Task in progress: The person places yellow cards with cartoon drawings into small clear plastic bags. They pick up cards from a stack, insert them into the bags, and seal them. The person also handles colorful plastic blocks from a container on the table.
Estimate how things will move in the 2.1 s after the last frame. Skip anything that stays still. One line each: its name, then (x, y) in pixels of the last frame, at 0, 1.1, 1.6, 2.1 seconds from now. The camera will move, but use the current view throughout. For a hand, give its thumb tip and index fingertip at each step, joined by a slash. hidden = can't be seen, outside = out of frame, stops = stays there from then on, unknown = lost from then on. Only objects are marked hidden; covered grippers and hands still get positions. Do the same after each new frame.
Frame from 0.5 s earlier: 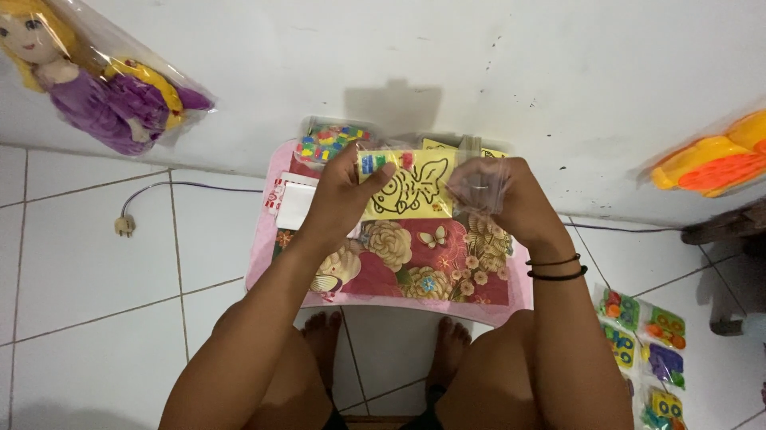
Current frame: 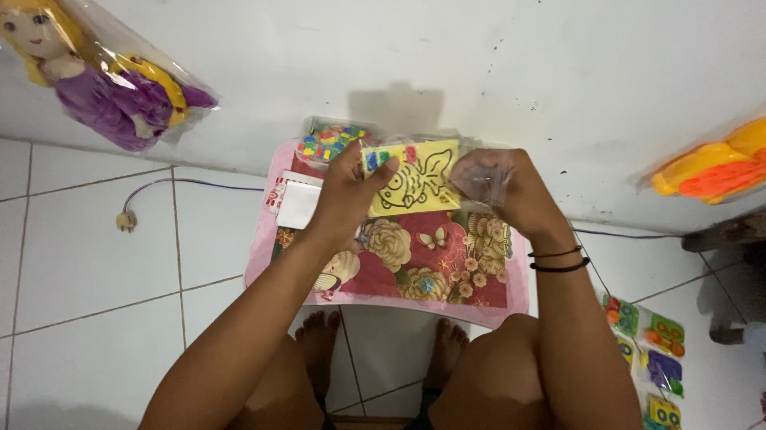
yellow card with fish drawing: (412, 178) (428, 183) (432, 162) (458, 171)
small clear plastic bag: (436, 176) (447, 179) (451, 155) (468, 160)
left hand: (384, 161)/(384, 144) (399, 157)/(396, 148) (406, 141)/(400, 134) (441, 162)/(432, 149)
right hand: (450, 192)/(446, 178) (473, 174)/(448, 185) (506, 177)/(478, 156) (485, 162)/(481, 152)

